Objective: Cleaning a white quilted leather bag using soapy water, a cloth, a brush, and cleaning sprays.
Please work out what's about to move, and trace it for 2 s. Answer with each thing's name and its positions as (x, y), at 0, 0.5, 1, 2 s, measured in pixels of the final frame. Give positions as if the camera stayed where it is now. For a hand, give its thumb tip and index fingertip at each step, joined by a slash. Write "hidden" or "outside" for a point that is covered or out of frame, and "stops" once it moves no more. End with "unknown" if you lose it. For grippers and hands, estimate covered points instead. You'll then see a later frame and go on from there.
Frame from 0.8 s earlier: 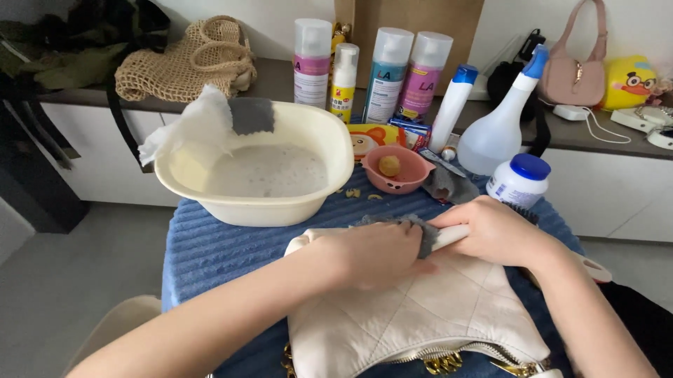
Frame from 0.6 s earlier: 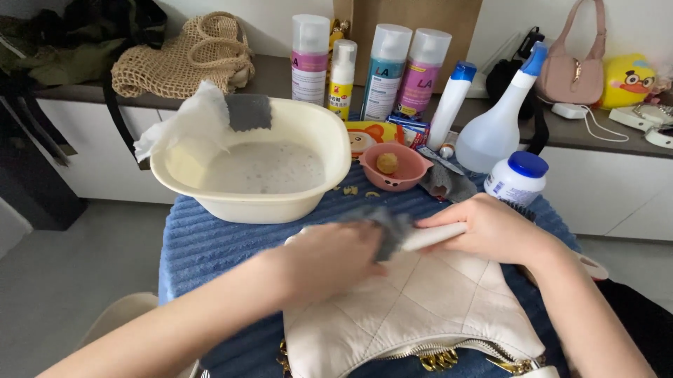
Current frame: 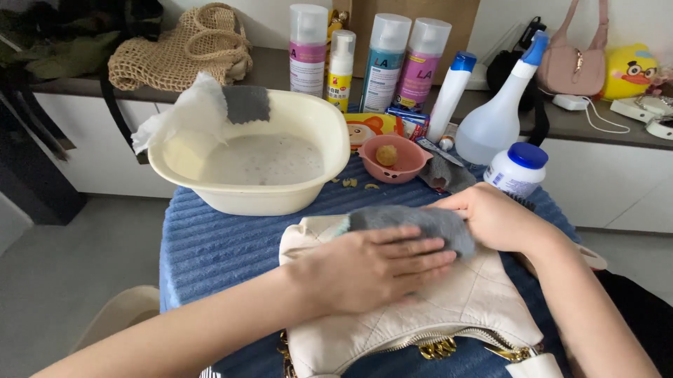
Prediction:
gray and teal cleaning cloth: (410, 226) (339, 286) (381, 264) (437, 260)
left hand: (412, 304)/(448, 268) (350, 338)/(368, 322) (393, 334)/(410, 284) (472, 322)/(470, 281)
right hand: (454, 229)/(426, 223) (425, 237)/(412, 213) (428, 233)/(415, 210) (432, 237)/(417, 209)

